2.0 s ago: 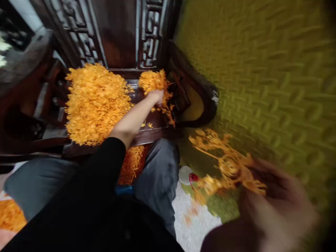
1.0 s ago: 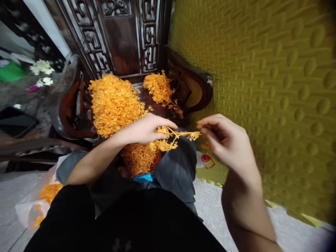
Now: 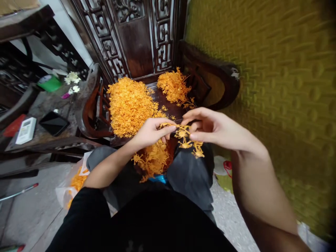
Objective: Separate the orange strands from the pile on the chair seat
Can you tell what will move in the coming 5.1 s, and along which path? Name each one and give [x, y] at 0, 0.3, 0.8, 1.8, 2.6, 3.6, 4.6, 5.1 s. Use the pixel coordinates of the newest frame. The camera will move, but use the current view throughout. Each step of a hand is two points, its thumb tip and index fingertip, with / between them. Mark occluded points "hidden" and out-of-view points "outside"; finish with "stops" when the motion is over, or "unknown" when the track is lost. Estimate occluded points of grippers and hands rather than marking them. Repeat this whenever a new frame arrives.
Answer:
branching orange plastic sprig: [168, 140] [153, 140] [145, 144] [119, 150] [130, 148] [128, 144] [146, 136] [146, 133]
left hand: [179, 129]/[179, 129] [161, 132]/[162, 132] [153, 134]/[150, 139] [133, 124]/[130, 129] [136, 121]/[134, 127] [135, 118]/[133, 123] [151, 128]/[145, 126] [141, 120]/[138, 121]
right hand: [188, 136]/[184, 120] [177, 135]/[175, 118] [162, 122]/[164, 126] [187, 110]/[186, 116] [172, 115]/[174, 119] [166, 119]/[164, 121] [146, 120]/[148, 120] [165, 112]/[163, 109]

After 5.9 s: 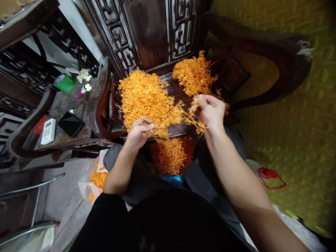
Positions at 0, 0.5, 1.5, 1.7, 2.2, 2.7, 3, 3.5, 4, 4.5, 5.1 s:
branching orange plastic sprig: [172, 122] [168, 126] [163, 143] [165, 140] [173, 136] [171, 141] [156, 146] [165, 142] [171, 153] [168, 152] [169, 151]
left hand: [153, 126]/[149, 123] [152, 122]/[149, 122] [161, 125]/[155, 125] [163, 127]/[160, 124] [171, 131]/[165, 139] [171, 130]/[164, 140] [162, 123]/[157, 133] [169, 124]/[164, 130] [169, 128]/[167, 133] [164, 129]/[163, 133] [167, 129]/[167, 134]
right hand: [204, 91]/[203, 96] [186, 110]/[187, 106] [165, 137]/[162, 132] [173, 130]/[171, 127] [179, 116]/[170, 120] [169, 127]/[173, 127] [209, 97]/[216, 104] [177, 119]/[181, 125] unknown

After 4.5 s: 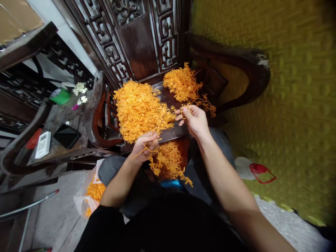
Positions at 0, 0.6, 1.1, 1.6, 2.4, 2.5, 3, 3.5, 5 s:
branching orange plastic sprig: [163, 155] [164, 154] [161, 153] [158, 150] [158, 136] [158, 135] [162, 129] [158, 146] hidden
left hand: [158, 134]/[158, 138] [161, 134]/[161, 138] [162, 138]/[162, 141] [165, 137]/[159, 142] [145, 123]/[147, 122] [144, 123]/[146, 121] [155, 137]/[155, 129] [159, 133]/[157, 134] [149, 125]/[148, 128]
right hand: [185, 104]/[184, 108] [166, 110]/[165, 109] [178, 98]/[176, 101] [172, 100]/[172, 105] [160, 110]/[158, 109] [160, 118]/[154, 118] [174, 114]/[172, 112] [168, 129]/[157, 128] unknown

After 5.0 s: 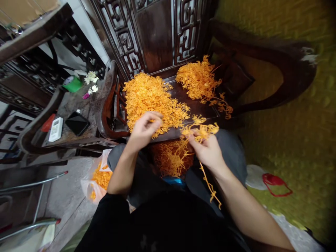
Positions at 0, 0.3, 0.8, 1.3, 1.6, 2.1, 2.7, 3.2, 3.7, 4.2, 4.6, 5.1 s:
branching orange plastic sprig: hidden [193, 142] [197, 154] [205, 170] [208, 166] [201, 134] [168, 153] [164, 151] [144, 150] [130, 145] [126, 146] [169, 130]
left hand: [159, 121]/[156, 123] [170, 129]/[168, 131] [186, 149]/[194, 131] [171, 113]/[171, 113] [180, 110]/[179, 108] [208, 148]/[198, 134] [177, 129]/[170, 137] [173, 133]/[167, 140] [142, 118]/[141, 125] [133, 112]/[137, 118] [124, 111]/[134, 119] [153, 118]/[164, 121]

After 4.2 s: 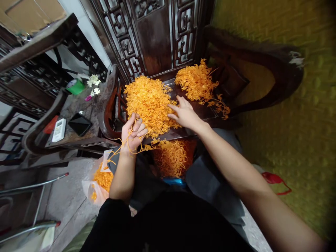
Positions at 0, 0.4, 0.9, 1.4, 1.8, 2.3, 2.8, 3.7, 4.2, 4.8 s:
branching orange plastic sprig: [131, 143] [128, 145] [168, 129] [149, 127] [154, 113] [162, 140] [150, 132] [132, 112] [153, 109] hidden
left hand: [134, 112]/[138, 118] [126, 111]/[135, 118] [154, 118]/[164, 121] [135, 108]/[139, 118] [143, 112]/[146, 120] [144, 113]/[147, 121] [141, 109]/[145, 117] [131, 104]/[134, 111] [142, 104]/[146, 114] unknown
right hand: [168, 116]/[168, 108] [152, 150]/[146, 140] [165, 120]/[165, 117] [162, 141]/[161, 143] [161, 128]/[159, 121] [161, 127]/[161, 132] [170, 133]/[165, 133] [160, 161]/[157, 163] [151, 150]/[155, 127] [161, 171]/[163, 175]

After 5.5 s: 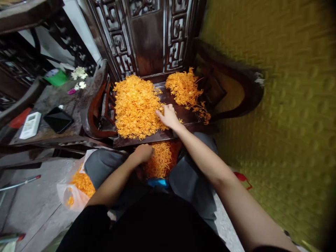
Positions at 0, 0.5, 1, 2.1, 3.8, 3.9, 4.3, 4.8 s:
orange plastic sprig with florets: [202, 112] [196, 114] [208, 115] [255, 118] [171, 151] [171, 150] [163, 165] [156, 155]
left hand: [159, 154]/[151, 155] [177, 143]/[180, 144] [187, 102]/[192, 88] [217, 121]/[207, 127] [174, 142]/[172, 146] [174, 142]/[171, 147] [171, 147]/[164, 151] [162, 137]/[157, 140]
right hand: [158, 110]/[162, 108] [201, 110]/[200, 108] [209, 114]/[206, 115] [260, 135]/[252, 132] [179, 126]/[181, 123] unknown

